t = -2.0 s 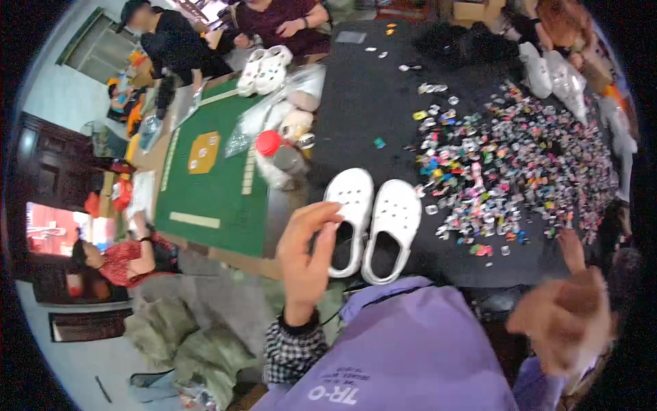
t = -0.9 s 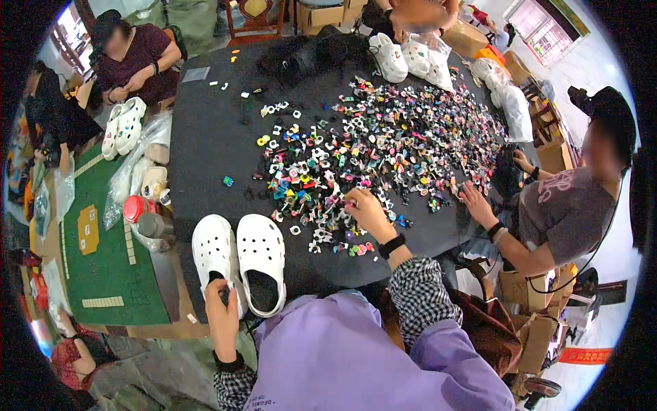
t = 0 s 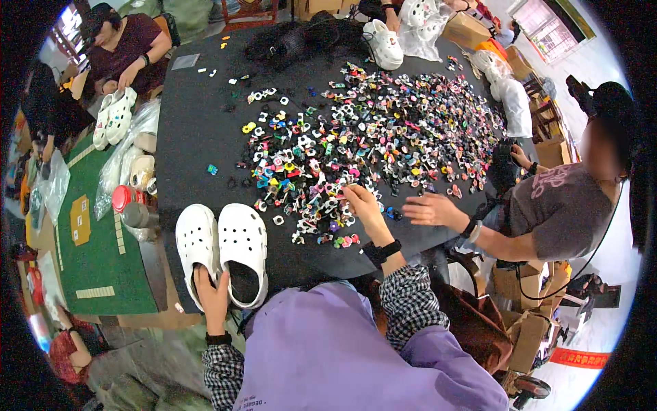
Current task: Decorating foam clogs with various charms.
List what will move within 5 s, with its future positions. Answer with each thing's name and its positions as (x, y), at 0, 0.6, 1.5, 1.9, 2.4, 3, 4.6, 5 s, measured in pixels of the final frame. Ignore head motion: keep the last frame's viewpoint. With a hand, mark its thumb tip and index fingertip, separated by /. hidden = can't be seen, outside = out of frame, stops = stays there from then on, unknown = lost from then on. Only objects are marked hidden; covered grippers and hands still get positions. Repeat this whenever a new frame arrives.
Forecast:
pink charm: (341, 196) (330, 212) (303, 250) (317, 247) (310, 234) (307, 219) (296, 260) (295, 261)
white star charm: hidden hidden (292, 250) (308, 249) (313, 234) (301, 216) (286, 259) (286, 259)
green charm: hidden hidden hidden hidden hidden hidden (387, 187) (442, 155)
left hand: (226, 273)/(202, 264) (224, 274)/(202, 263) (279, 271)/(277, 246) (305, 255)/(303, 246) (308, 237)/(307, 232) (302, 221)/(301, 217) (292, 260)/(293, 258) (291, 261)/(291, 256)
right hand: (345, 189)/(342, 195) (334, 208)/(330, 210) (305, 250)/(304, 249) (318, 249)/(317, 247) (321, 233)/(318, 234) (343, 213)/(337, 214) (392, 195)/(391, 191) (444, 159)/(441, 156)

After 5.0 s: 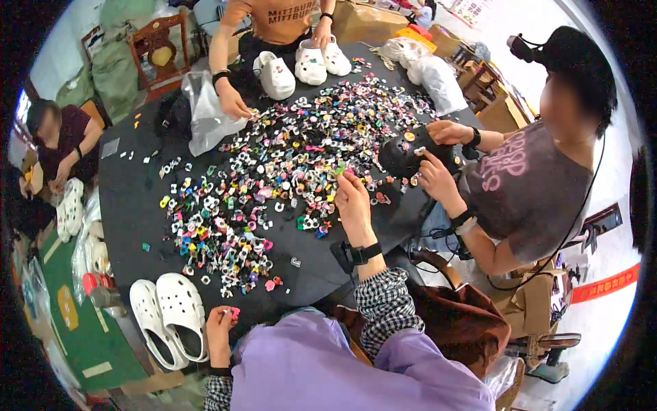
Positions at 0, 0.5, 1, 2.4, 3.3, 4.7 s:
pink charm: (234, 312) (232, 313) (233, 314) (248, 317) (239, 314) (235, 298)
white star charm: (225, 312) (222, 314) (223, 315) (240, 316) (231, 314) hidden
green charm: (340, 172) (357, 149) (354, 154) hidden hidden hidden
left hand: (230, 313)/(230, 309) (226, 314)/(227, 311) (227, 315)/(228, 311) (241, 316)/(241, 315) (233, 313)/(233, 312) (234, 300)/(230, 296)
right hand: (342, 175)/(341, 173) (357, 155)/(358, 153) (356, 160)/(358, 158) (235, 257)/(224, 245) (252, 255)/(248, 236) (224, 251)/(216, 243)

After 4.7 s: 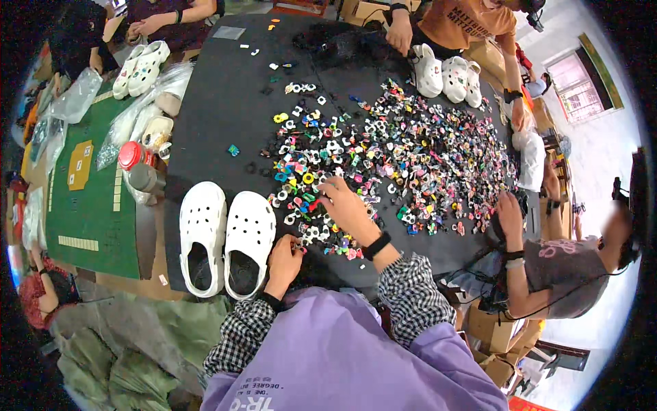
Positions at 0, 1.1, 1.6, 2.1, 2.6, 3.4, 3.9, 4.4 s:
pink charm: (301, 248) (296, 247) (297, 250) (297, 248) (296, 250) (298, 250) (309, 232) (309, 231)
left hand: (298, 249)/(295, 243) (296, 250)/(293, 243) (295, 248)/(291, 243) (294, 245)/(291, 240) (292, 247)/(290, 241) (293, 246)/(292, 241) (299, 238)/(304, 228) (302, 234)/(302, 222)
right hand: (324, 200)/(320, 188) (355, 193)/(358, 183) (369, 205)/(370, 198) (332, 184)/(334, 165) (307, 199)/(303, 179) (355, 203)/(352, 191) (371, 222)/(368, 214) (379, 231)/(377, 225)

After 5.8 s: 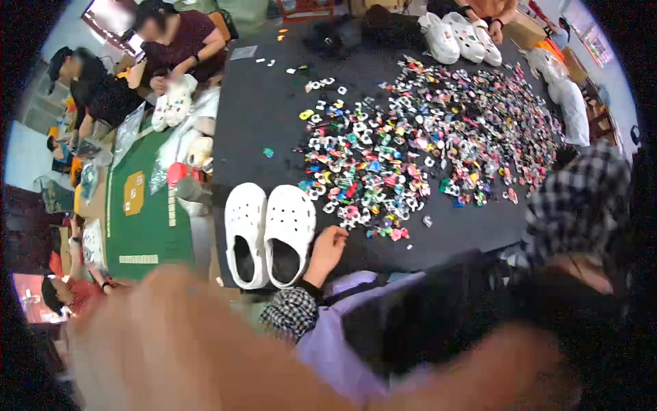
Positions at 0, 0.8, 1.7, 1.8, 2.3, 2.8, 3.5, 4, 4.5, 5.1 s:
red charm: hidden (391, 179) (410, 203) (413, 211) hidden hidden hidden (365, 218) stops
left hand: (343, 239)/(344, 235) (341, 238)/(344, 235) (337, 229)/(338, 224) (344, 220)/(344, 211) (350, 221)/(345, 209) (352, 224)/(341, 213) (357, 216)/(355, 197) (349, 217)/(351, 207) (342, 218)/(346, 209) (358, 231)/(359, 213)
right hand: (236, 284)/(233, 254) (391, 185)/(393, 177) (411, 204)/(406, 198) (414, 213)/(411, 207) (426, 195)/(424, 188) (407, 178)/(415, 168) (382, 208)/(387, 208) (370, 225)/(363, 213) (377, 219)/(367, 211) (370, 213)/(372, 213)

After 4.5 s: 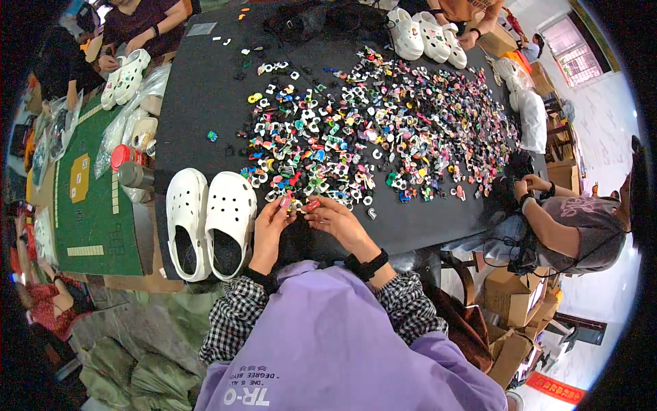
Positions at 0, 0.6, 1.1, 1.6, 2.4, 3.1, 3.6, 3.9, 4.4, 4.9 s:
pink charm: (284, 202) (290, 206) (295, 210) (294, 213) (293, 218) stops
left hand: (284, 207)/(288, 198) (300, 221)/(301, 202) (294, 212)/(293, 206) (287, 211)/(290, 208) (293, 222)/(296, 216) (290, 221)/(292, 209) (291, 225)/(295, 212) (289, 225)/(293, 214) (283, 224)/(287, 215) (282, 223)/(287, 215)
right hand: (319, 209)/(309, 200) (313, 203)/(314, 203) (311, 208)/(303, 204) (321, 204)/(305, 194) (329, 205)/(320, 191) (329, 216)/(330, 202) (331, 214)/(332, 205) (331, 208)/(328, 200) (313, 205)/(316, 197) (313, 210)/(312, 196)

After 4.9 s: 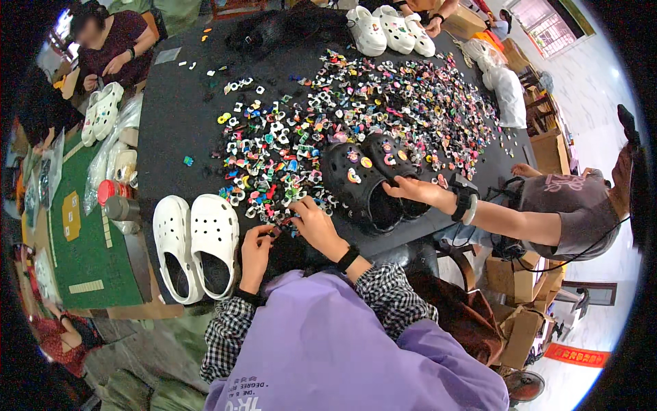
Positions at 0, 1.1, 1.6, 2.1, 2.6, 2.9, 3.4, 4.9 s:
pair of black clogs with charms: (374, 180) (373, 181) (379, 176) (288, 104) (154, 94) (152, 109) (154, 101) (154, 101)
left hand: (267, 237)/(270, 228) (263, 239)/(265, 229) (193, 264)/(195, 255) (199, 271)/(191, 261) (206, 266)/(204, 265) (211, 269)/(208, 269) (212, 272)/(209, 274) (188, 263)/(188, 271)
right hand: (294, 220)/(291, 206) (380, 200)/(399, 185) (387, 193)/(397, 182) (309, 118)/(317, 101) (167, 94)/(172, 78) (160, 107)/(165, 94) (170, 97)/(166, 80) (319, 146)/(317, 130)

